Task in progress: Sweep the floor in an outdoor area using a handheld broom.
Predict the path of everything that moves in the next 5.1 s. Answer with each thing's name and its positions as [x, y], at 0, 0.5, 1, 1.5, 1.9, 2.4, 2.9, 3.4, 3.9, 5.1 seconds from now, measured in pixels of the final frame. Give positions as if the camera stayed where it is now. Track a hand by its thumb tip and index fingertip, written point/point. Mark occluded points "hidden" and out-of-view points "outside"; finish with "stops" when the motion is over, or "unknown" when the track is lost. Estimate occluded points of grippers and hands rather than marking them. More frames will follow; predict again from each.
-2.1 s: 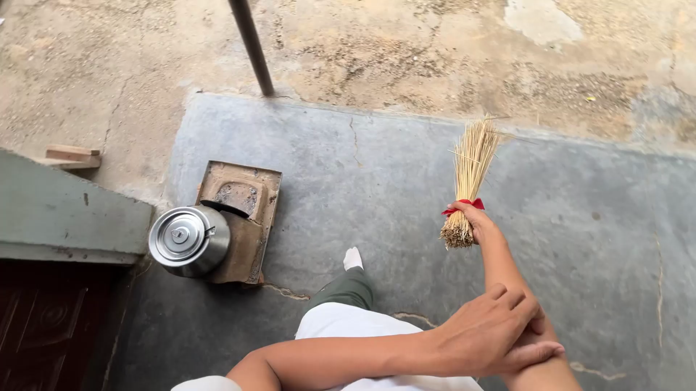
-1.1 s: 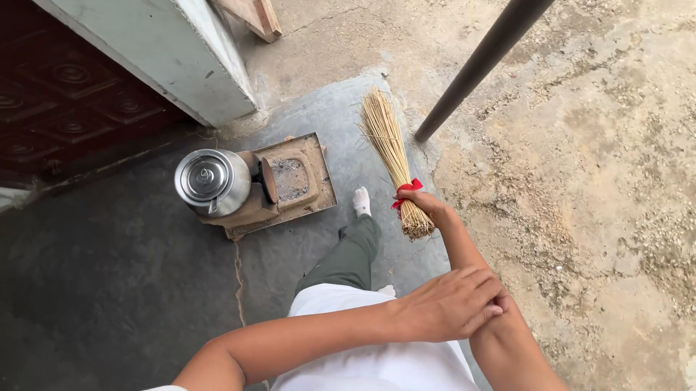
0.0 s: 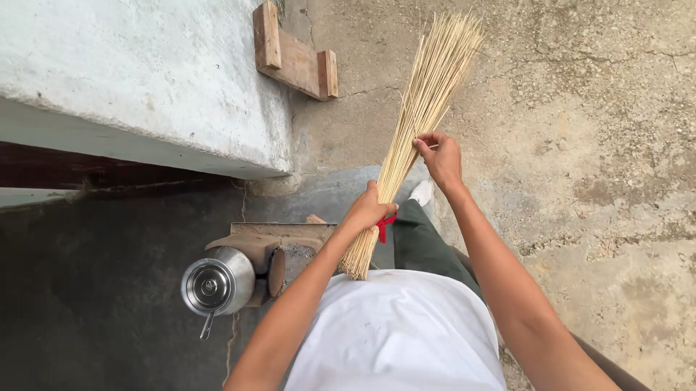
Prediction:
straw hand broom with red ribbon: [407, 147] [427, 102] [419, 70] [475, 39] [408, 68] [413, 62] [402, 81] [375, 53] [383, 49] outside
left hand: [396, 206]/[377, 192] [424, 139]/[412, 145] [414, 106]/[407, 112] [393, 102]/[390, 76] [375, 124]/[371, 117] [434, 50]/[457, 53] [426, 65]/[445, 74] [399, 55]/[417, 54] [394, 69]/[402, 98] [270, 39]/[295, 57]
right hand: [416, 142]/[420, 141] [479, 84]/[477, 80] [490, 78]/[495, 88] outside [631, 11]/[629, 16] outside outside [357, 29]/outside [383, 65]/[383, 87] outside

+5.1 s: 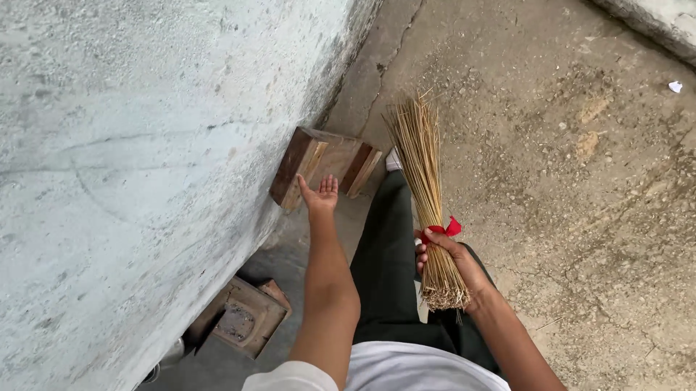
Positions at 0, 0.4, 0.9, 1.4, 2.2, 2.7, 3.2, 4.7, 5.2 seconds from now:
straw hand broom with red ribbon: [427, 201] [440, 147] [651, 47] outside hidden outside outside outside outside
small low wooden stool: [328, 165] [325, 163] [382, 98] outside outside outside outside outside outside
left hand: [297, 176]/[321, 180] [288, 172]/[299, 171] [383, 65]/[382, 87] outside outside outside outside outside outside
right hand: [428, 237]/[413, 241] [449, 174]/[429, 185] [684, 92]/[624, 110] outside unknown

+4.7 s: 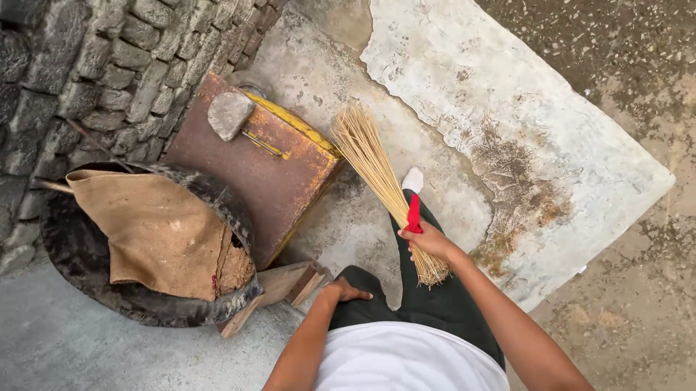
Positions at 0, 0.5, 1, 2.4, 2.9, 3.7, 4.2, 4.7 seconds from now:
straw hand broom with red ribbon: [389, 193] [501, 92] [438, 73] [333, 23] outside outside [557, 70] [424, 95]
left hand: [371, 298]/[344, 283] [387, 205]/[369, 193] [375, 149]/[375, 151] [347, 100]/[349, 103] [363, 79]/[365, 82] [365, 29]/[366, 32] [368, 24]/[368, 26] [364, 13]/[363, 16]
right hand: [400, 233]/[404, 227] [470, 137]/[488, 131] [437, 118]/[447, 121] [356, 37]/[358, 41] outside/[371, 1] [464, 18]/[459, 30] [504, 75]/[523, 92] [417, 81]/[407, 76]

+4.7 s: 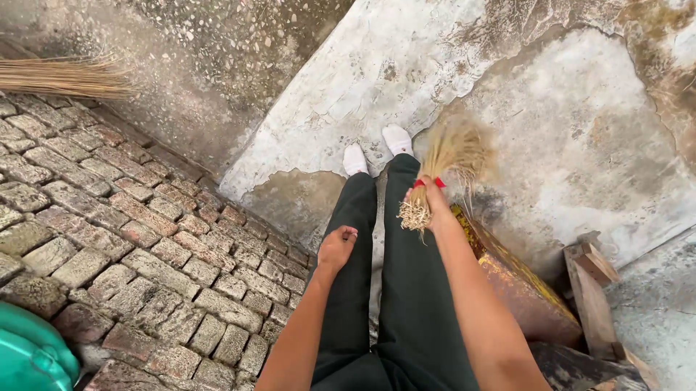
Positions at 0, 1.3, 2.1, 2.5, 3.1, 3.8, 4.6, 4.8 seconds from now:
straw hand broom with red ribbon: [440, 168] [584, 251] [621, 261] [606, 141] outside outside outside outside
left hand: [354, 235]/[353, 232] [402, 215]/[400, 212] [476, 211]/[468, 205] [525, 202]/[520, 194] [601, 170]/[587, 159] [686, 147]/[674, 145] outside outside
right hand: [422, 175]/[415, 185] [536, 286]/[533, 283] [579, 284]/[582, 285] [578, 193]/[570, 190] [653, 178]/[639, 184] outside outside outside

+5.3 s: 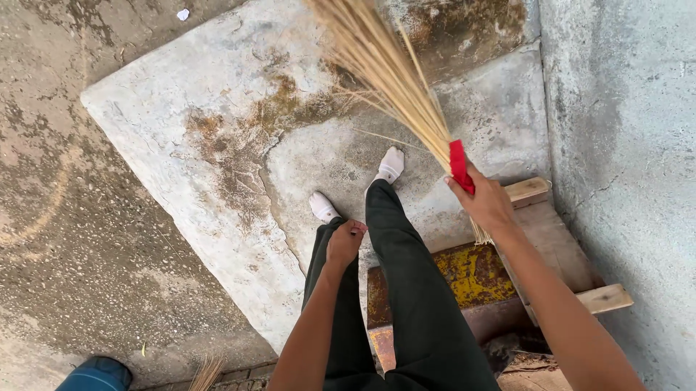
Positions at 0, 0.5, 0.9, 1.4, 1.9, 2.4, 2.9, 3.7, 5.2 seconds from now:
straw hand broom with red ribbon: [419, 114] [311, 132] [440, 104] [201, 183] [277, 103] [106, 228] [141, 235] [91, 115] [122, 297]
left hand: [361, 232]/[363, 231] [360, 236]/[362, 233] [337, 239]/[340, 237] [283, 259]/[284, 257] [256, 253]/[260, 249] [240, 257]/[243, 252] [253, 247]/[249, 241] [204, 190]/[206, 181] [277, 323]/[274, 316]
right hand: [448, 183]/[463, 163] [345, 176]/[354, 165] [442, 168]/[449, 170] [226, 217]/[238, 217] [291, 141]/[304, 146] [121, 238]/[136, 236] [156, 264]/[174, 264] [89, 79]/[82, 70] [155, 296]/[154, 283]

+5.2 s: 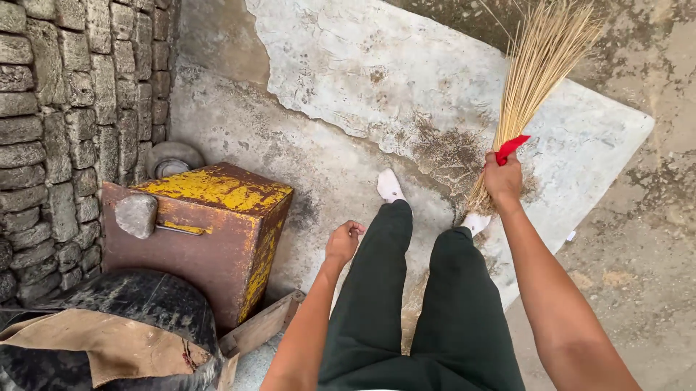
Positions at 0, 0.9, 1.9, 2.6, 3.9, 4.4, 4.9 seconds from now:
straw hand broom with red ribbon: [519, 109] outside outside outside outside outside outside
left hand: [354, 234]/[361, 233] [321, 112]/[319, 114] outside outside outside outside outside
right hand: [482, 159]/[491, 154] [453, 43]/[441, 58] outside outside outside outside outside

